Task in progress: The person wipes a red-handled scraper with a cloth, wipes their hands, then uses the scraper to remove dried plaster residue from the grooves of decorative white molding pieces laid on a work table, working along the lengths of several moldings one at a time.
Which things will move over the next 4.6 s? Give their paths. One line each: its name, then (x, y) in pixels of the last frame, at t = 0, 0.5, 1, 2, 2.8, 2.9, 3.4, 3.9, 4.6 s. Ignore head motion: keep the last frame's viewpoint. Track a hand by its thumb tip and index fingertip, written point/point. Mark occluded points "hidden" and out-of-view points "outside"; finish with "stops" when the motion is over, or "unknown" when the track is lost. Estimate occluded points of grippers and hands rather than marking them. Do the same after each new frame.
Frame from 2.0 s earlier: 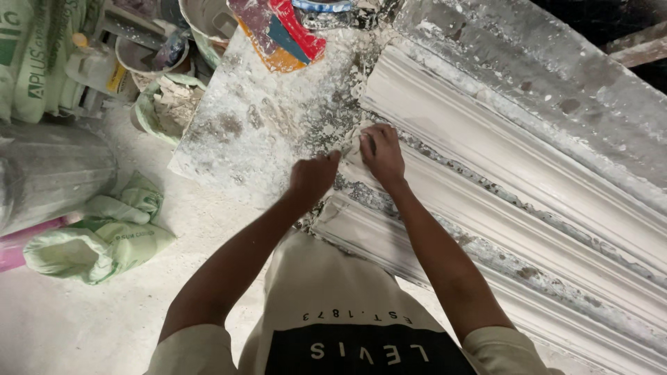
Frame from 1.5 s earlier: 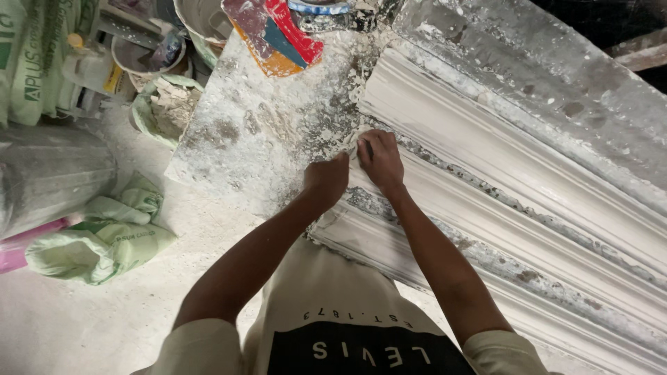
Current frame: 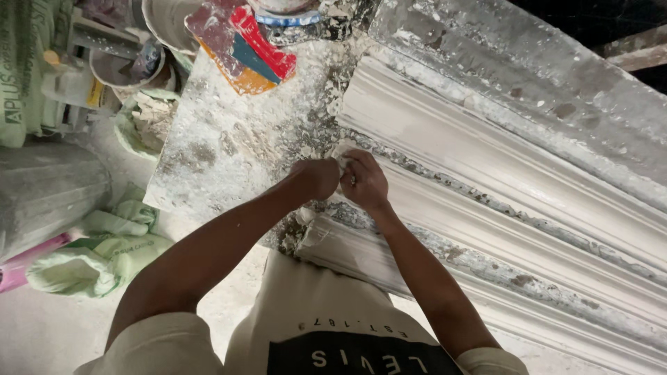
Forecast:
small metal scraper with dark handle: hidden hidden hidden (311, 168) (327, 172) (326, 172) (276, 207) (282, 214) (304, 202)
left hand: (326, 183)/(325, 171) (322, 154)/(319, 148) (344, 170)/(335, 166) (307, 190)/(304, 172) (324, 189)/(320, 177) (329, 186)/(324, 173) (275, 220)/(278, 202) (278, 240)/(275, 221) (308, 220)/(307, 203)
right hand: (346, 168)/(346, 166) (347, 163)/(349, 164) (347, 164)/(348, 157) (349, 156)/(350, 149) (314, 161)/(317, 158) (309, 161)/(307, 160) (344, 202)/(347, 197) (322, 248)/(329, 239) (347, 237)/(348, 235)

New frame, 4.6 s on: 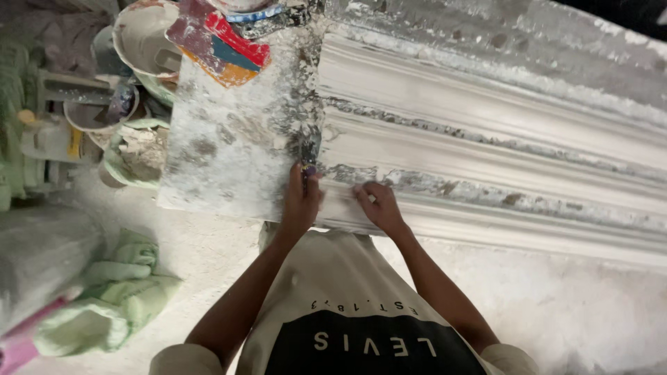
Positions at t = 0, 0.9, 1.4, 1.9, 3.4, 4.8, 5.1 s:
small metal scraper with dark handle: (308, 161) (401, 120) (383, 115) (370, 125) (399, 128) (476, 143) (469, 139)
left hand: (315, 176)/(311, 164) (383, 117)/(379, 109) (361, 116)/(355, 106) (356, 129)/(341, 115) (382, 118)/(392, 117) (474, 138)/(471, 134) (463, 133)/(460, 129)
right hand: (352, 188)/(352, 188) (402, 126)/(394, 115) (386, 119)/(377, 111) (367, 138)/(368, 126) (462, 189)/(481, 174) (488, 206)/(502, 194) (491, 209)/(504, 195)

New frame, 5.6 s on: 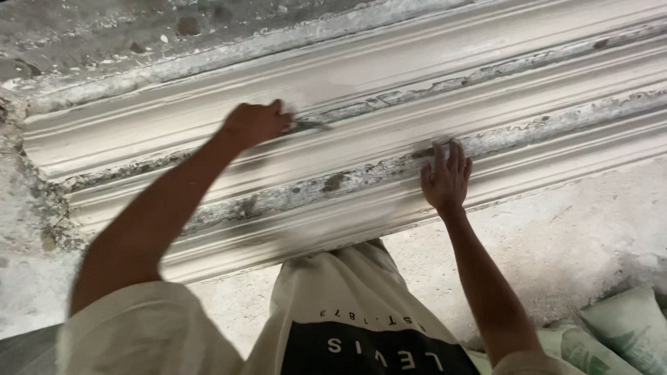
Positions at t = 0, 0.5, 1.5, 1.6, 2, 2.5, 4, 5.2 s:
small metal scraper with dark handle: (302, 125) (350, 112) (427, 92) (460, 85) (504, 73) (586, 52) outside outside
left hand: (286, 129)/(280, 118) (336, 113)/(337, 105) (416, 94)/(416, 86) (451, 86)/(449, 78) (489, 73)/(490, 67) (578, 51)/(577, 44) outside outside
right hand: (426, 160)/(439, 137) (426, 160)/(437, 137) (509, 148)/(519, 129) (543, 135)/(554, 116) (588, 118)/(601, 99) (591, 120)/(607, 99) outside outside

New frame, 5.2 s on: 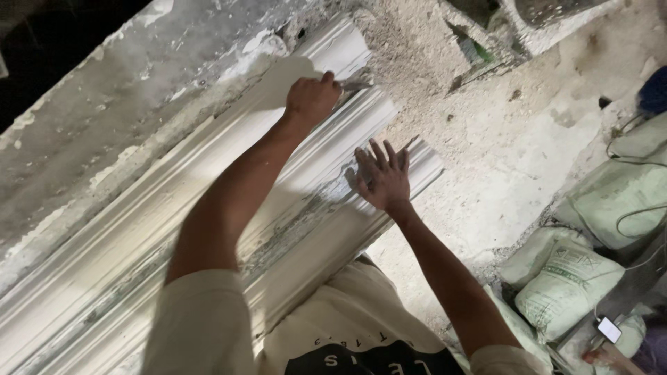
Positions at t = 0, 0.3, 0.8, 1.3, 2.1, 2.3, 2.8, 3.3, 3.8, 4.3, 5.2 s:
small metal scraper with dark handle: (349, 85) (362, 81) (238, 258) outside outside outside outside outside outside outside outside
left hand: (337, 86)/(332, 86) (349, 81)/(347, 82) (245, 275)/(232, 265) outside outside outside outside outside outside outside outside
right hand: (353, 173)/(355, 142) (355, 173)/(356, 140) (324, 187)/(321, 164) outside outside outside outside outside outside outside outside

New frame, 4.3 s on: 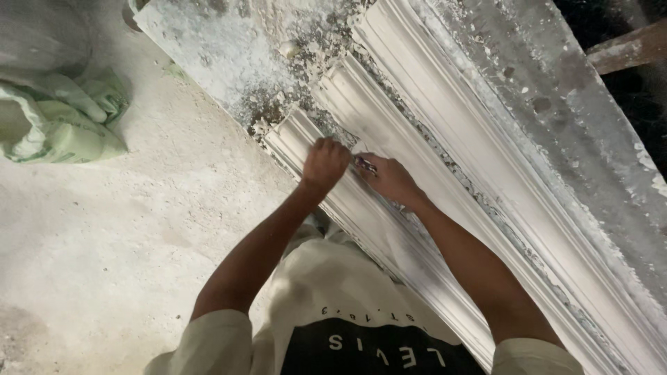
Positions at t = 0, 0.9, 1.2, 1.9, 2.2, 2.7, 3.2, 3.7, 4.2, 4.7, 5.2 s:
small metal scraper with dark handle: (361, 162) (242, 123) (235, 197) (234, 135) (236, 128) (135, 105) (330, 128) (338, 152) (335, 163) (339, 159) (363, 160)
left hand: (334, 152)/(336, 145) (238, 134)/(231, 103) (240, 199)/(238, 180) (237, 131)/(244, 152) (240, 123)/(245, 141) (149, 92)/(143, 106) (313, 131)/(324, 121) (321, 150)/(336, 143) (321, 157)/(335, 152) (326, 156)/(340, 150) (343, 161)/(354, 163)
right hand: (352, 164)/(350, 151) (355, 207)/(357, 182) (377, 213)/(383, 193) (371, 251)/(392, 234) (352, 238)/(373, 223) (350, 222)/(375, 211) (367, 233)/(405, 240) stops

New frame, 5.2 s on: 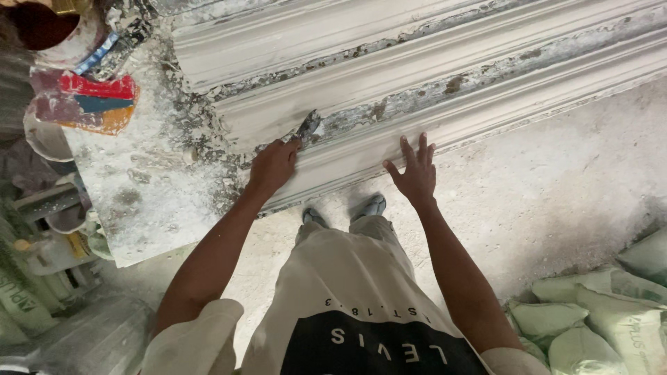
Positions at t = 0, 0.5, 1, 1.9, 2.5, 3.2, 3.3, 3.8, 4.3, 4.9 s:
small metal scraper with dark handle: (304, 130) (307, 139) (297, 160) (347, 104) (334, 106) (362, 113) (353, 121) (324, 118) (347, 111) (374, 103)
left hand: (297, 148)/(304, 139) (302, 156)/(307, 147) (316, 173)/(294, 162) (383, 95)/(351, 113) (350, 103)/(320, 118) (378, 115)/(364, 110) (365, 134)/(345, 129) (324, 142)/(329, 127) (345, 130)/(352, 114) (370, 117)/(376, 108)
right hand: (378, 159)/(400, 127) (385, 149)/(391, 129) (318, 117)/(316, 107) (374, 82)/(357, 55) (376, 82)/(359, 56) (376, 83)/(360, 56) (376, 83)/(360, 56) (430, 82)/(427, 60) (475, 95)/(505, 72) (474, 94)/(505, 69)

